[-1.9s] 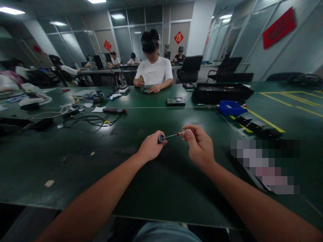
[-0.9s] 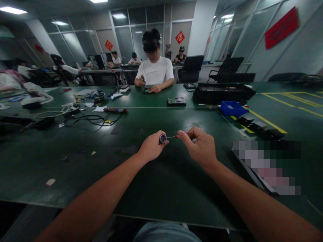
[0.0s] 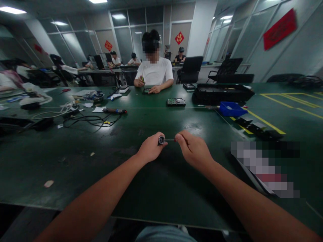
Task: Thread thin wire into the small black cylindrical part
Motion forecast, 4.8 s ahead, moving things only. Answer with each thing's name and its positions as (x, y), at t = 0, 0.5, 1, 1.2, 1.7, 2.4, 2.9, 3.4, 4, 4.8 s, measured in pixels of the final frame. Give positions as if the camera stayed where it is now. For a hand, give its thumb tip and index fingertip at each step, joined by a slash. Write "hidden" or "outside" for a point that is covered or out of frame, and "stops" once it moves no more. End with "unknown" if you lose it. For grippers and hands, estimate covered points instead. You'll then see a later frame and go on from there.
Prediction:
small red-handled screwdriver: (175, 140) (180, 136) (179, 136) (176, 139) (174, 139) (169, 140) (170, 137) (171, 135) (174, 136) (179, 134)
right hand: (177, 137)/(176, 139) (187, 126)/(183, 132) (185, 130)/(181, 132) (178, 134)/(179, 138) (174, 135)/(183, 144) (169, 138)/(168, 138) (173, 134)/(170, 131) (175, 131)/(173, 129) (177, 131)/(175, 133) (185, 126)/(180, 131)

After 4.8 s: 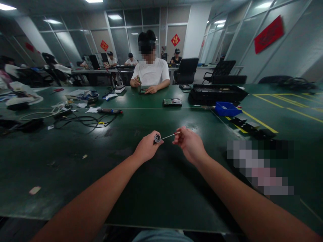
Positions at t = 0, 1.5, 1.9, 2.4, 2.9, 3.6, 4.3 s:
small red-handled screwdriver: (175, 134) (169, 139) (172, 134) (174, 133) (171, 136) (170, 136) (173, 134)
right hand: (181, 126)/(177, 131) (169, 138)/(169, 138) (178, 128)/(174, 130) (181, 126)/(177, 129) (173, 131)/(173, 134) (173, 133)/(172, 131) (178, 128)/(175, 131)

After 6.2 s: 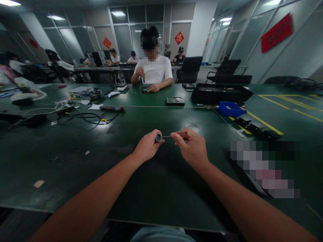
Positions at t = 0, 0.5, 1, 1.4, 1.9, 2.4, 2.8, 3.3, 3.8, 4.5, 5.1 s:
small red-handled screwdriver: (172, 136) (172, 134) (178, 133) (174, 133) (175, 134) (175, 135) (176, 135) (176, 136) (184, 137) (172, 149) (175, 147)
small round black connector insert: (158, 137) (158, 135) (160, 135) (159, 135) (159, 137) (159, 139) (160, 141) (164, 150) (164, 150) (167, 150) (167, 148)
right hand: (172, 133)/(175, 137) (177, 131)/(176, 130) (184, 125)/(180, 129) (177, 131)/(175, 132) (180, 130)/(177, 132) (178, 131)/(176, 132) (179, 130)/(177, 132) (178, 130)/(177, 133) (175, 131)/(177, 134) (166, 153)/(169, 150) (171, 149)/(165, 148)

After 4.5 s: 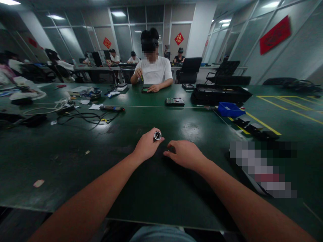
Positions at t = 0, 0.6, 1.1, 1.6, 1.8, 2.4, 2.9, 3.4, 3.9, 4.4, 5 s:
black cylindrical housing with silver rim: (157, 136) (157, 137) (161, 143) (163, 144) (164, 144) (157, 137) stops
small red-handled screwdriver: (172, 149) (174, 147) (177, 143) (177, 141) (177, 141) (184, 132) (174, 134) (171, 137) (172, 137) (179, 132) (171, 137)
small round black connector insert: (167, 150) (167, 148) (163, 142) (164, 144) (165, 144) (158, 137) stops
left hand: (163, 139)/(161, 135) (163, 139)/(161, 136) (166, 146)/(168, 142) (167, 147)/(169, 145) (167, 147)/(169, 145) (163, 140)/(161, 137) stops
right hand: (166, 152)/(168, 150) (170, 149)/(165, 148) (168, 143)/(162, 140) (168, 142)/(167, 136) (167, 143)/(167, 138) (179, 131)/(177, 127) (177, 133)/(175, 129) (171, 135)/(181, 144) (174, 136)/(172, 132) (185, 125)/(182, 128) (172, 135)/(180, 142)

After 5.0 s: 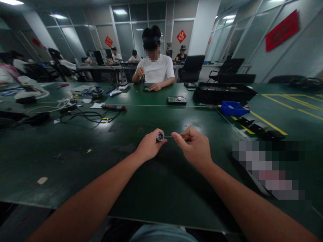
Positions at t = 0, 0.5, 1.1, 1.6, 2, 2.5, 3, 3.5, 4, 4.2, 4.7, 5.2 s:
small red-handled screwdriver: (173, 136) (175, 135) (180, 131) (173, 136) (173, 136) (181, 133) (177, 134) (177, 134) (174, 136) (174, 137) (180, 133) (178, 134)
right hand: (174, 134)/(182, 141) (178, 133)/(177, 130) (186, 125)/(183, 128) (174, 134)/(181, 141) (175, 138)/(173, 135) (185, 124)/(182, 129) (181, 129)/(179, 131) (181, 129)/(178, 130) (175, 137)/(174, 136) (177, 134)/(174, 134) (187, 125)/(184, 129) (181, 129)/(179, 132)

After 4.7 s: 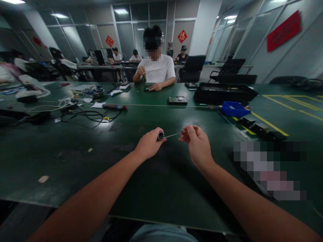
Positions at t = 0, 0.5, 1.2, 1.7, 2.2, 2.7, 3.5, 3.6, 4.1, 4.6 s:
black cylindrical housing with silver rim: (160, 136) (162, 139) (162, 141) (163, 141) (160, 139) (160, 138) (165, 141) (165, 142) (166, 143) (166, 145)
small red-handled screwdriver: (181, 133) (179, 134) (179, 134) (180, 137) (177, 143) (175, 145) (179, 139) stops
small round black connector insert: (161, 135) (163, 139) (164, 141) (167, 149) (167, 149) (166, 146) (167, 142) (166, 142) (167, 143) (167, 145)
left hand: (165, 139)/(163, 136) (166, 142)/(165, 139) (165, 143)/(164, 140) (164, 143)/(165, 142) (163, 142)/(162, 139) (164, 141)/(163, 139) (168, 144)/(170, 141) (168, 144)/(170, 141) (167, 146)/(171, 142) (169, 148)/(169, 144)
right hand: (189, 125)/(185, 129) (183, 129)/(180, 132) (182, 130)/(180, 131) (179, 131)/(180, 133) (173, 143)/(172, 145) (168, 145)/(166, 145) (169, 140)/(170, 137) (170, 140)/(170, 137) (168, 142)/(172, 139) (170, 143)/(170, 140)

